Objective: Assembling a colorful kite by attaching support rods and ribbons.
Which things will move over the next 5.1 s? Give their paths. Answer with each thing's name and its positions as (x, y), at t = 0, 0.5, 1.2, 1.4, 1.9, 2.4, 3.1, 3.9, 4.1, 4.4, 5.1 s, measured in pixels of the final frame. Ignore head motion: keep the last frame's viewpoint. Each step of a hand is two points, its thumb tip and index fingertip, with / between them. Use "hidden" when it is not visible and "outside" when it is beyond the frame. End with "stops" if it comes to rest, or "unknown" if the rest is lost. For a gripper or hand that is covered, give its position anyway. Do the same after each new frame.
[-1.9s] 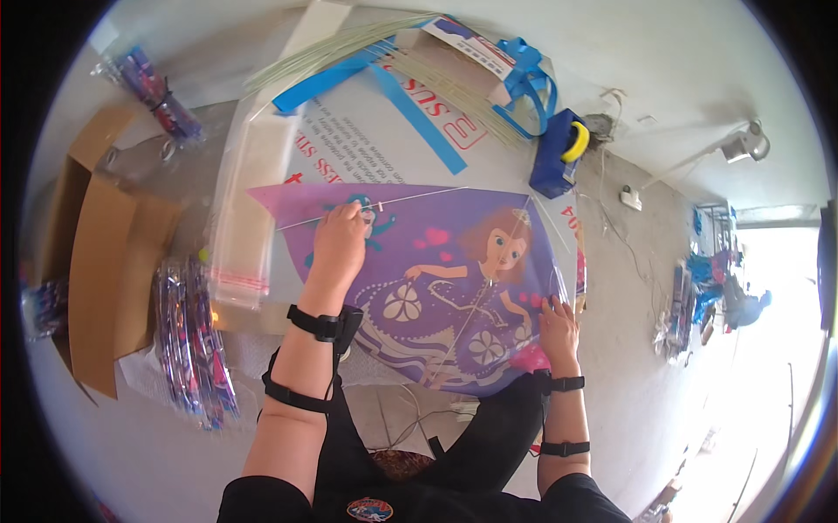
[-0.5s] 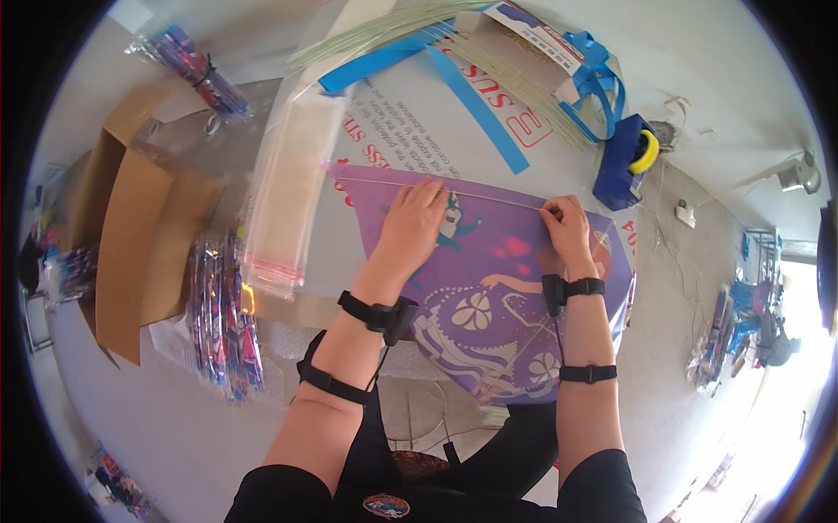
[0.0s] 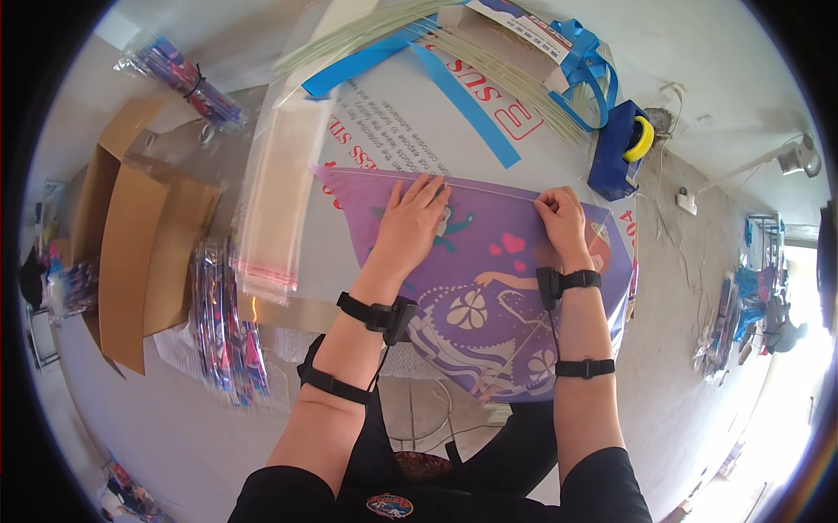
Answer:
left hand: (437, 214)/(444, 190) (439, 217)/(446, 194) (442, 220)/(450, 196) (438, 219)/(449, 199) (443, 214)/(452, 194) (444, 196)/(448, 181) (443, 193)/(445, 185) (418, 202)/(422, 178) (422, 205)/(423, 178) stops

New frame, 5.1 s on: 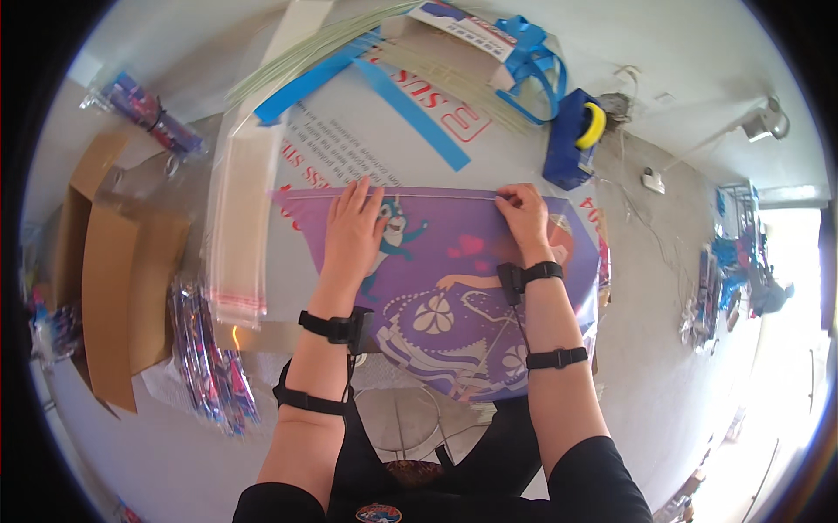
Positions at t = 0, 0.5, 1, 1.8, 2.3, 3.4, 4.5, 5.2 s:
thin white support rod: hidden hidden hidden (534, 279) (533, 270) (534, 271) (527, 282) (484, 251)
long clear tape strip: hidden hidden hidden (568, 224) (565, 208) (542, 253) (531, 278) (533, 281)
left hand: (382, 218)/(380, 192) (406, 234)/(408, 228) (405, 234)/(407, 231) (514, 305)/(517, 305) (514, 319)/(516, 316) (514, 316)/(515, 314) (512, 313)/(515, 310) (469, 285)/(469, 283)
right hand: (500, 201)/(504, 193) (538, 176)/(537, 173) (524, 155)/(524, 154) (553, 252)/(552, 259) (550, 239)/(549, 242) (587, 159)/(584, 162) (495, 361)/(490, 363) (502, 367)/(498, 369)

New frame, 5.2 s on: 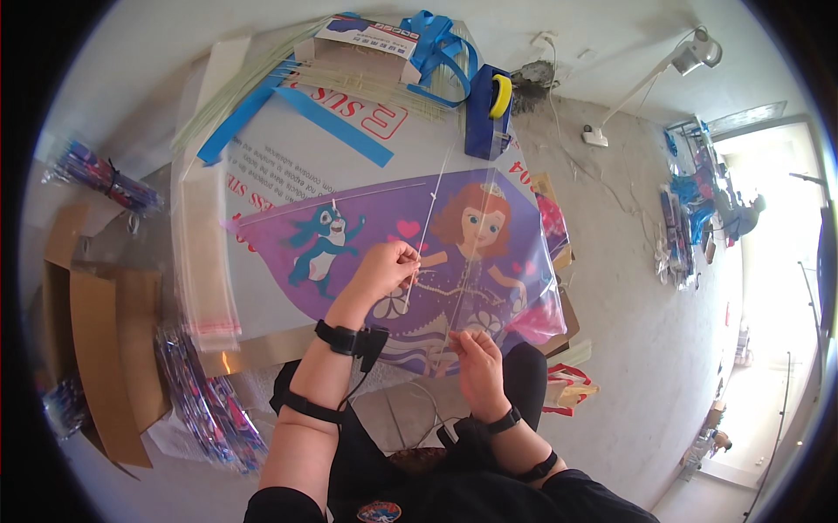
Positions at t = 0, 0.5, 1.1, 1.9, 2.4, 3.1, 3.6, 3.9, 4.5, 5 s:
long clear tape strip: (474, 248) (473, 248) (481, 221) (485, 229) (481, 230) (445, 210) (457, 212) (438, 211) (363, 231) (319, 221)
left hand: (416, 267)/(416, 265) (461, 286)/(456, 292) (474, 308)/(468, 307) (483, 313)/(481, 310) (471, 307)/(468, 306) (362, 279)/(365, 270) (365, 281)/(365, 265) (336, 263)/(339, 256) (261, 256)/(260, 251) (227, 253)/(225, 239)
right hand: (466, 335)/(462, 338) (465, 334)/(460, 338) (512, 283)/(504, 276) (504, 141)/(502, 146) (493, 154)/(496, 159) (562, 131)/(565, 126) (614, 132)/(619, 127) (591, 152)/(596, 148) (502, 195)/(507, 187) (440, 199)/(441, 197)

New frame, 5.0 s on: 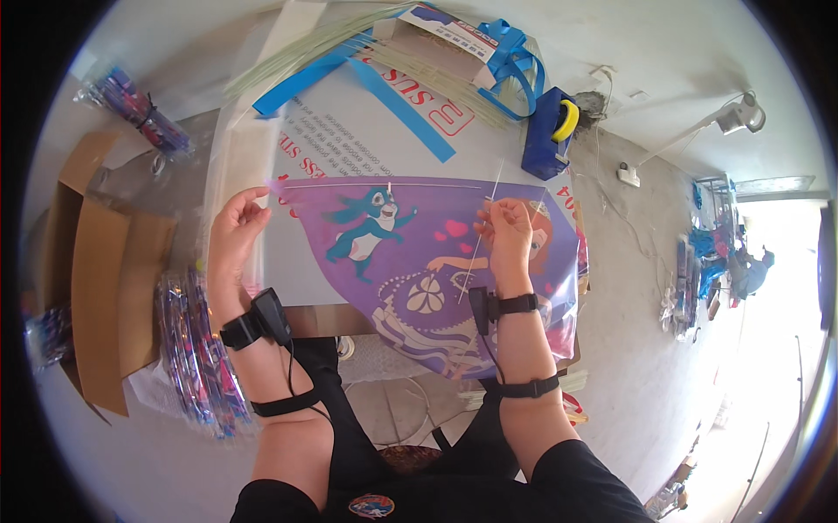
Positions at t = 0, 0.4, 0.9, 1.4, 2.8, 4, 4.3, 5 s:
long clear tape strip: (375, 201) (377, 215) (395, 197) (387, 183) stops
left hand: (269, 212)/(269, 198) (268, 212)/(265, 200) (287, 200)/(281, 193) (281, 187)/(276, 180) stops
right hand: (494, 207)/(495, 204) (493, 220)/(493, 220) (506, 199)/(505, 200) (493, 181)/(493, 182) (487, 188)/(498, 184) stops

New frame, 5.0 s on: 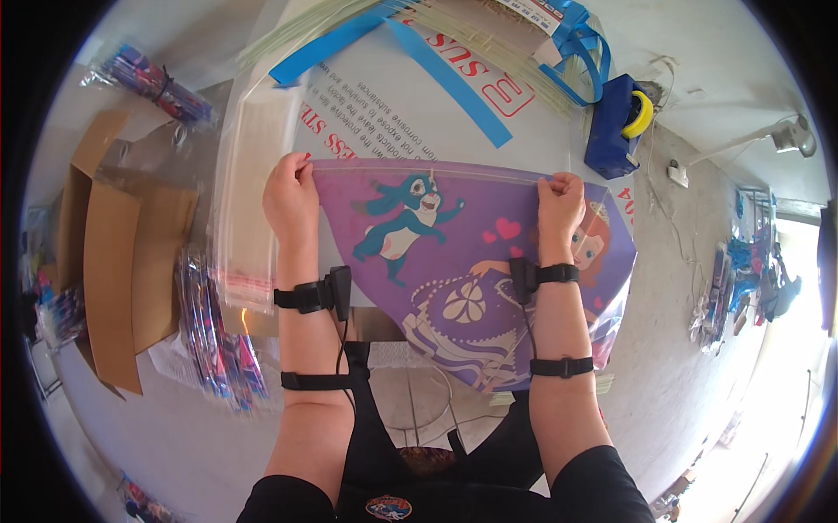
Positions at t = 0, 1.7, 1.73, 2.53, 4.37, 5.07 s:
left hand: (306, 167)/(302, 157) (309, 168)/(304, 155) (309, 168)/(304, 155) (312, 167)/(302, 154) (315, 172)/(311, 156) (370, 253)/(344, 224)

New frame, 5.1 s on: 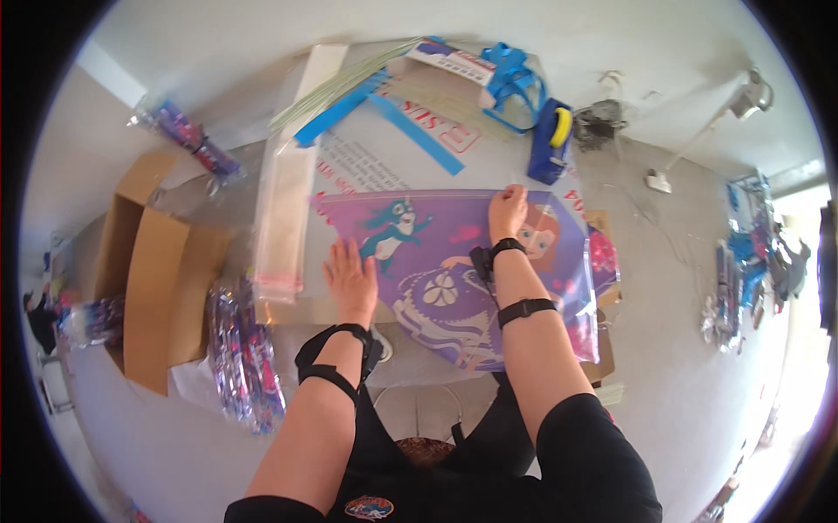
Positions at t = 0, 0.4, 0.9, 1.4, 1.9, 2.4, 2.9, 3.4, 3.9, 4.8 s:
short clear tape piece: hidden hidden hidden (552, 170) (432, 171) (327, 188) (327, 193) (331, 195) (334, 197) (339, 200)
right hand: (504, 194)/(510, 189) (573, 175)/(575, 174) (554, 155)/(554, 158) (554, 166)/(556, 171) (437, 172)/(434, 171) (331, 199)/(326, 185) (332, 202)/(330, 186) (336, 201)/(334, 185) (338, 197)/(335, 179) (340, 203)/(348, 179)

